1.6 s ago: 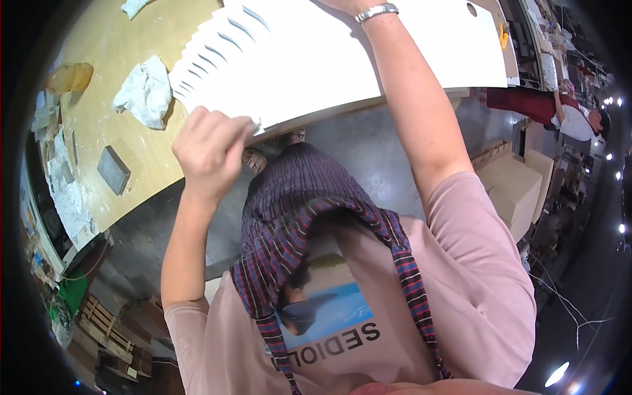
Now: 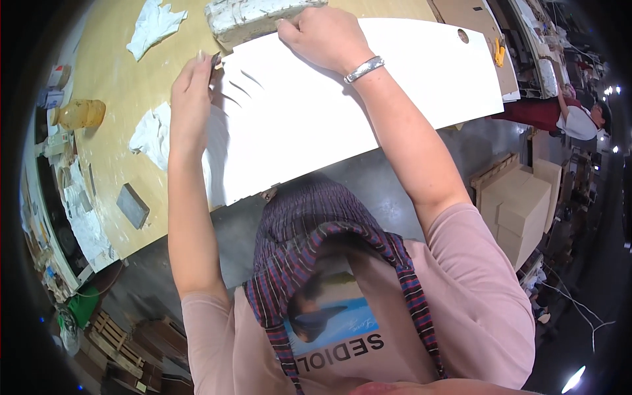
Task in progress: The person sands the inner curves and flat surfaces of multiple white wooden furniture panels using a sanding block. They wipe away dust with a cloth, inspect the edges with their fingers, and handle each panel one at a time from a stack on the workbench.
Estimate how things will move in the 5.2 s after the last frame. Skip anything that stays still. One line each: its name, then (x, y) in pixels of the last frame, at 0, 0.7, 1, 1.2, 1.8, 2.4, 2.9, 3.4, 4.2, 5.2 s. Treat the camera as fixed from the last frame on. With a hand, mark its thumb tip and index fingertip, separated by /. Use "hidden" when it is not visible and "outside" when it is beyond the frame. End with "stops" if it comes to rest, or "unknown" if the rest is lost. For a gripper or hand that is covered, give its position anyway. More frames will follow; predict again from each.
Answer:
dark metal scraper blade: (214, 62) (185, 75) (148, 176) (164, 193) stops
crumpled white cloth: (153, 135) (153, 135) (153, 135) (153, 135) (153, 135) hidden hidden hidden hidden (295, 49)
small light gray sanding block: hidden (84, 202) (84, 202) (84, 202) (82, 199) (191, 207) (240, 212) (238, 189) (267, 218) (217, 205)
left hand: (218, 62)/(219, 67) (187, 81)/(182, 81) (148, 178)/(145, 175) (131, 189)/(129, 186) (91, 204)/(87, 207) (197, 207)/(192, 184) (236, 211)/(225, 193) (244, 195)/(230, 177) (266, 213)/(257, 198) (229, 209)/(218, 196)
right hand: (284, 26)/(303, 41) (288, 24)/(316, 46) (289, 23)/(316, 42) (295, 20)/(323, 35) (179, 131)/(156, 114) (188, 29)/(206, 15) (273, 47)/(279, 28) (272, 50)/(278, 30) (273, 49)/(275, 29) (277, 47)/(277, 27)

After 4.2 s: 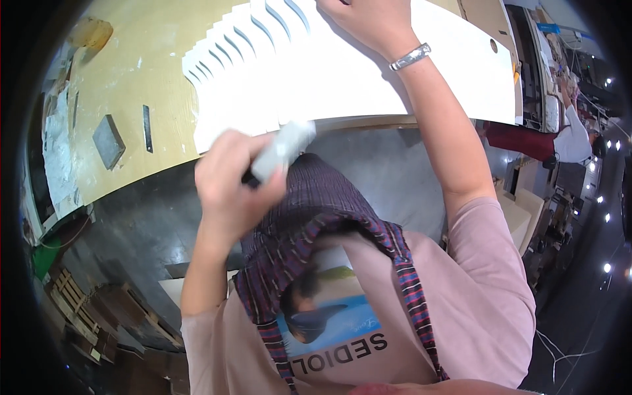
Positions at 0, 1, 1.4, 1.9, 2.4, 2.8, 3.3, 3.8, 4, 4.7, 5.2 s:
small light gray sanding block: (282, 151) (211, 137) (200, 144) (204, 174) (193, 145) (185, 156) (189, 139) (191, 174) (180, 141) (192, 154) (196, 167)
left hand: (265, 163)/(260, 140) (217, 156)/(208, 136) (204, 163)/(195, 143) (209, 184)/(202, 163) (197, 155)/(186, 139) (193, 163)/(186, 145) (191, 151)/(185, 134) (193, 176)/(186, 167) (190, 154)/(180, 149) (201, 162)/(190, 169) (204, 169)/(197, 173)

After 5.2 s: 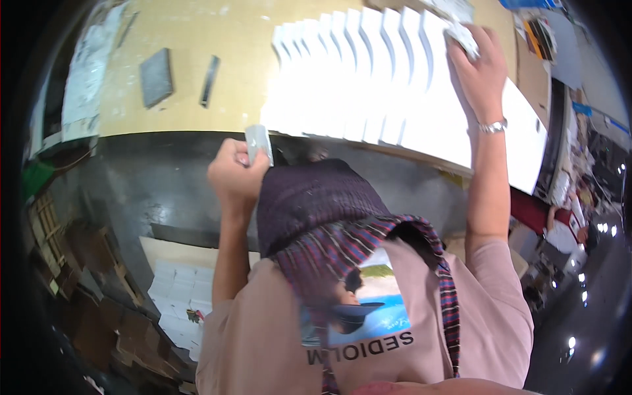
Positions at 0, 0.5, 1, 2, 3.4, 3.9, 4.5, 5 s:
crumpled white cloth: (460, 37) (460, 47) (472, 63) (462, 49) (465, 53) (467, 51) (461, 47) (460, 49)
small light gray sanding block: (258, 144) (101, 80) (102, 54) stops
metal blade with white putty on its tip: hidden hidden (87, 54) (235, 120) (276, 132) (233, 126) (241, 134) (320, 133)
left hand: (258, 148)/(247, 149) (105, 84)/(98, 87) (86, 59)/(79, 56) (219, 129)/(224, 123) (255, 142)/(258, 143) (220, 142)/(223, 141) (229, 147)/(233, 148) (302, 138)/(302, 135)
right hand: (454, 43)/(461, 26) (459, 54)/(464, 33) (474, 76)/(475, 51) (457, 45)/(463, 31) (456, 43)/(461, 28) stops

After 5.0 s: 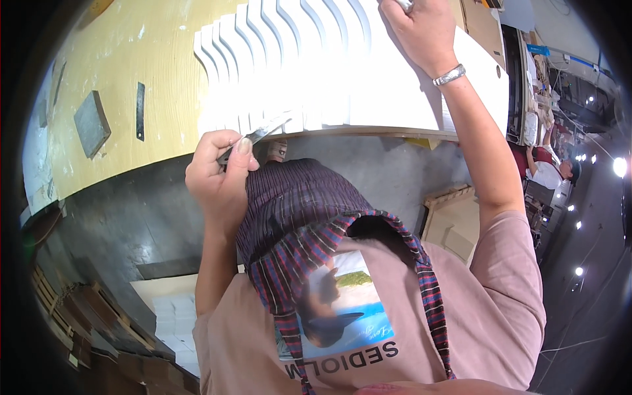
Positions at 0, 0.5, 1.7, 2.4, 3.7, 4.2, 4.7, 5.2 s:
crumpled white cloth: (403, 5) outside outside (348, 44) outside (323, 30) (327, 82) (234, 67)
metal blade with white putty on its tip: (263, 131) (186, 124) hidden hidden hidden hidden hidden hidden
left hand: (244, 142)/(244, 139) (176, 141)/(179, 129) unknown
right hand: outside (393, 1)/outside (412, 21)/(411, 1) outside outside outside outside outside

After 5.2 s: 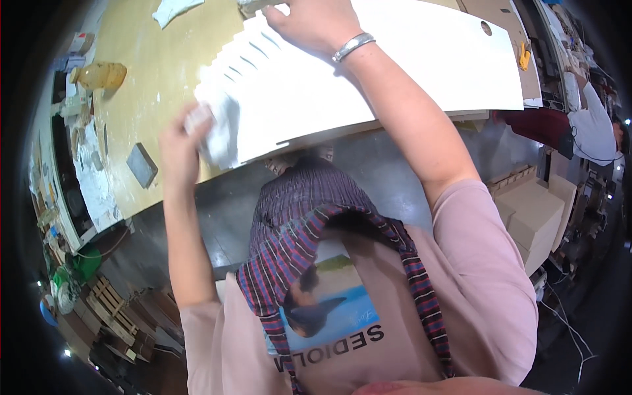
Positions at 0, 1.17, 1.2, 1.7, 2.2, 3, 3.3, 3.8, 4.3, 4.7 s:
crumpled white cloth: (210, 123) (221, 144) (220, 137) (185, 109) (172, 125) stops
left hand: (210, 121)/(213, 102) (218, 149)/(222, 139) (218, 147)/(221, 136) (195, 119)/(193, 109) (223, 149)/(221, 142) (308, 143)/(325, 149) (252, 177)/(259, 178) (244, 133)/(242, 139) (248, 126)/(245, 137) (233, 126)/(236, 136)
right hand: (270, 10)/(286, 10) (278, 6)/(290, 5) (276, 6)/(289, 5) (272, 8)/(288, 6) (280, 6)/(302, 8) (275, 54)/(314, 32) (274, 53)/(305, 33) stops

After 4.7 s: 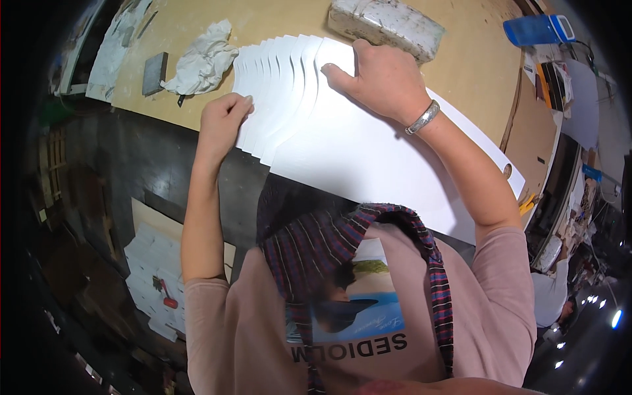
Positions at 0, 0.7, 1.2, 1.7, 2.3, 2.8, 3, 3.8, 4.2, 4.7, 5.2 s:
dark metal scraper blade: (181, 100) (181, 100) (185, 88) (189, 78) (245, 101) (240, 117) (253, 106) (233, 133) (255, 90) hidden hidden
crumpled white cloth: (203, 61) (203, 61) (212, 52) (214, 37) stops
left hand: (251, 102)/(247, 112) (198, 55)/(196, 50) (194, 76)/(198, 58) (193, 83)/(192, 75) (252, 91)/(258, 88) (247, 106)/(249, 104) (257, 97)/(263, 96) (238, 122)/(244, 121) (266, 82)/(266, 80) (263, 85)/(264, 85) (244, 107)/(249, 106)
right hand: (331, 71)/(366, 73) (361, 44)/(381, 55) (360, 41)/(379, 59) (358, 40)/(379, 58) (354, 39)/(372, 46) (353, 39)/(373, 50) (351, 38)/(373, 51) (356, 41)/(378, 60) stops

